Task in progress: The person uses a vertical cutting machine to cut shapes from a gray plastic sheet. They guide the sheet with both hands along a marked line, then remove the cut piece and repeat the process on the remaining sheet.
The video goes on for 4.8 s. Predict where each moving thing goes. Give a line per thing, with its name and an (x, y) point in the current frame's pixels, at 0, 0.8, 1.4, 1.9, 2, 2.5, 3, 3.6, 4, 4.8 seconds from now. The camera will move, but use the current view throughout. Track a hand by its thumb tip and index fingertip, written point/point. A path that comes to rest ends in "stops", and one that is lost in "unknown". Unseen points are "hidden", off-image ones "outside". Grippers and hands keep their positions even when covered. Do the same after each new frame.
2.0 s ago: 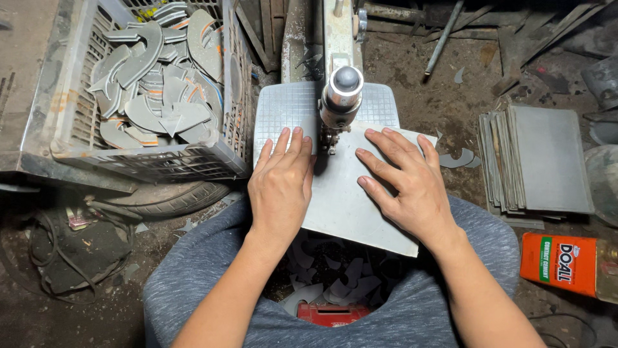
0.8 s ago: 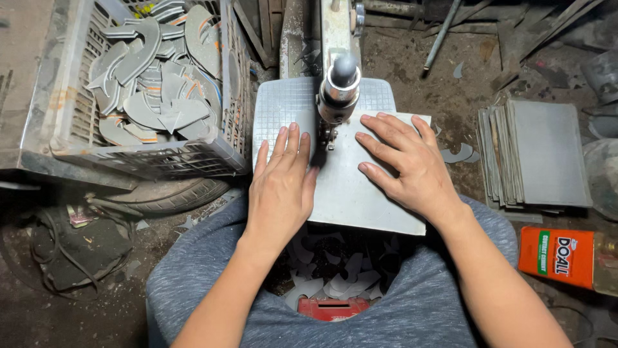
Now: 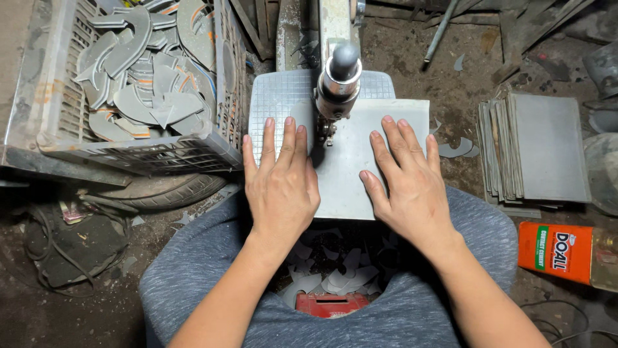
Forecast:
gray plastic sheet: (361, 159) (360, 155) (357, 150) (358, 148) (357, 147) (356, 143) (354, 141) (356, 140) (356, 139) (355, 134)
left hand: (306, 163)/(299, 128) (308, 169)/(299, 130) (317, 175)/(300, 131) (317, 172)/(301, 130) (317, 172)/(301, 130) (317, 170)/(299, 129) (315, 168)/(297, 127) (313, 166)/(298, 123) stops
right hand: (365, 174)/(375, 136) (365, 168)/(373, 131) (368, 162)/(373, 124) (368, 159)/(372, 123) (367, 157)/(372, 121) (365, 170)/(369, 134) (361, 167)/(364, 129) (360, 165)/(363, 129) (359, 161)/(362, 125) (359, 156)/(361, 122)

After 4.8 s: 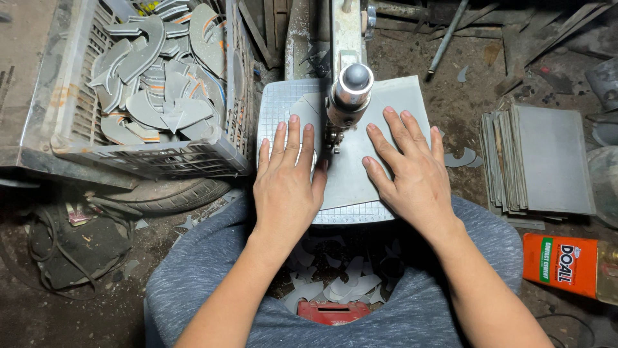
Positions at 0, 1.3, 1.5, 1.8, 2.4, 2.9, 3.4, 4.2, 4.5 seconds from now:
gray plastic sheet: (363, 141) (363, 137) (363, 137) (363, 136) (362, 133) (364, 133) (363, 130) (361, 125) (362, 124)
left hand: (318, 171)/(306, 126) (315, 167)/(306, 121) (313, 165)/(305, 121) (311, 162)/(306, 121) (313, 156)/(313, 119) (315, 152)/(314, 118) (314, 150)/(313, 117) (317, 181)/(304, 124) (318, 183)/(305, 123)
right hand: (366, 163)/(369, 130) (365, 158)/(368, 126) (364, 158)/(368, 126) (365, 157)/(368, 125) (361, 153)/(369, 122) (344, 188)/(362, 142) (347, 192)/(362, 140) (347, 187)/(359, 135) (347, 186)/(360, 133)

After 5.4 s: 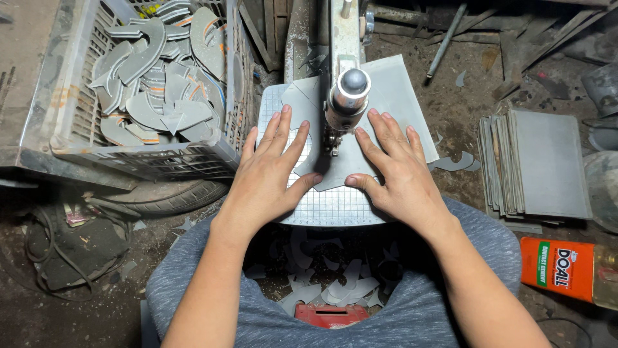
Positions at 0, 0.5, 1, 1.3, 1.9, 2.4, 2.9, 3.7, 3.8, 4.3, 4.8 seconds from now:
gray plastic sheet: (360, 122) (360, 120) (358, 116) (356, 113) (355, 110) (355, 109) (353, 105) (350, 99) (349, 98) stops
left hand: (318, 179)/(306, 122) (317, 178)/(305, 122) (318, 176)/(308, 123) (319, 174)/(312, 126) (318, 172)/(311, 124) (317, 171)/(310, 122) (316, 169)/(308, 119) (317, 168)/(304, 118) (317, 167)/(303, 118) (318, 166)/(305, 118) (313, 170)/(304, 126)
right hand: (346, 184)/(358, 131) (347, 182)/(358, 128) (348, 178)/(355, 126) (348, 177)/(353, 123) (348, 174)/(353, 122) (348, 172)/(353, 122) (350, 169)/(356, 124) (351, 163)/(348, 114) (351, 163)/(349, 114) (350, 161)/(349, 114) (352, 158)/(353, 116)

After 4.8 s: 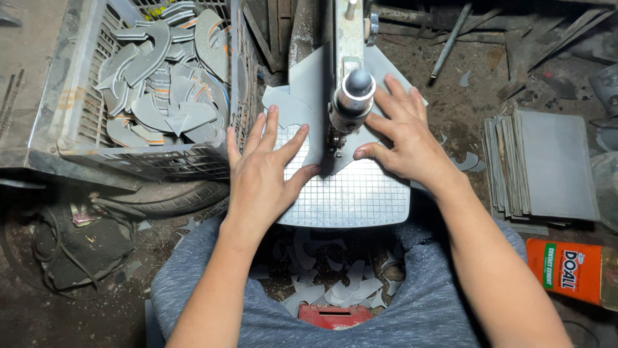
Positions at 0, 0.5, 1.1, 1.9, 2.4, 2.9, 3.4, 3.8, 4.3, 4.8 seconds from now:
gray plastic sheet: (350, 97) (346, 97) (342, 96) (332, 89) (324, 86) (317, 85) (310, 83) (303, 84) (297, 85) (290, 85)
curved gray plastic cutout: (296, 111) (293, 112) (292, 113) (289, 118) (285, 120) (285, 123) (282, 124) (282, 130) (280, 132) (277, 133)
left hand: (315, 171)/(306, 128) (314, 168)/(310, 126) (315, 167)/(309, 128) (316, 164)/(305, 130) (318, 164)/(303, 130) (318, 162)/(301, 130) (316, 162)/(302, 134) (317, 164)/(300, 135) stops
right hand: (354, 160)/(355, 118) (353, 157)/(362, 114) (349, 161)/(364, 121) (357, 144)/(359, 126) (362, 128)/(352, 118) (365, 122)/(354, 120) (369, 116)/(353, 117) (337, 112)/(350, 81) (331, 118)/(345, 82) (364, 151)/(352, 131)

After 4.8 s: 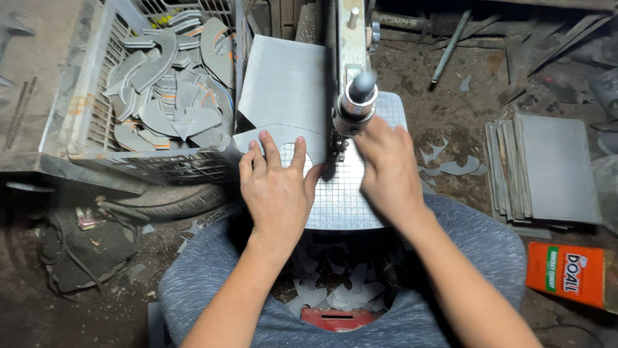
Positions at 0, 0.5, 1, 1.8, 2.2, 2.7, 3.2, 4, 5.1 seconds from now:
gray plastic sheet: (294, 90) (293, 91) (293, 92) (292, 91) (293, 87) (293, 83) (294, 79) (409, 129) (386, 152)
curved gray plastic cutout: (281, 136) (281, 136) (281, 138) (281, 139) (281, 136) (282, 161) (347, 268) hidden hidden
left hand: (318, 166)/(300, 139) (318, 162)/(298, 137) (319, 164)/(302, 139) (315, 161)/(308, 140) (321, 157)/(309, 138) (328, 186)/(312, 163) (339, 210)/(332, 203) (366, 219)/(370, 185) (326, 200)/(327, 192)
right hand: (367, 154)/(355, 134) (366, 167)/(350, 138) (366, 163)/(349, 136) (366, 161)/(350, 140) (366, 158)/(351, 139) (366, 151)/(349, 128) (370, 150)/(351, 130) (376, 202)/(376, 180) (381, 174)/(366, 148)

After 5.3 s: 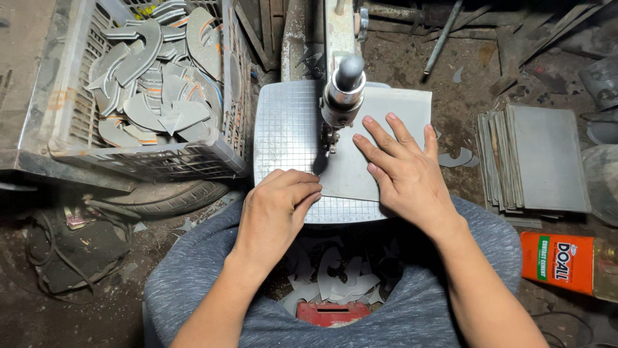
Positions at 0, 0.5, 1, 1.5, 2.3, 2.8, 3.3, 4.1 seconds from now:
gray plastic sheet: (377, 143) (375, 140) (373, 137) (373, 131) (372, 127) (370, 124) (370, 121) (369, 119)
left hand: (318, 194)/(317, 186) (313, 192)/(317, 182) (313, 191)/(317, 181) (318, 189)/(320, 180) (318, 186)/(320, 179) (320, 184)/(322, 177) (321, 181)/(321, 175) (321, 177)/(322, 172)
right hand: (373, 166)/(356, 140) (372, 161)/(354, 137) (372, 158)/(353, 134) (372, 154)/(353, 129) (371, 150)/(353, 126) (370, 145)/(353, 124) (370, 142)/(352, 122) (370, 139)/(351, 117)

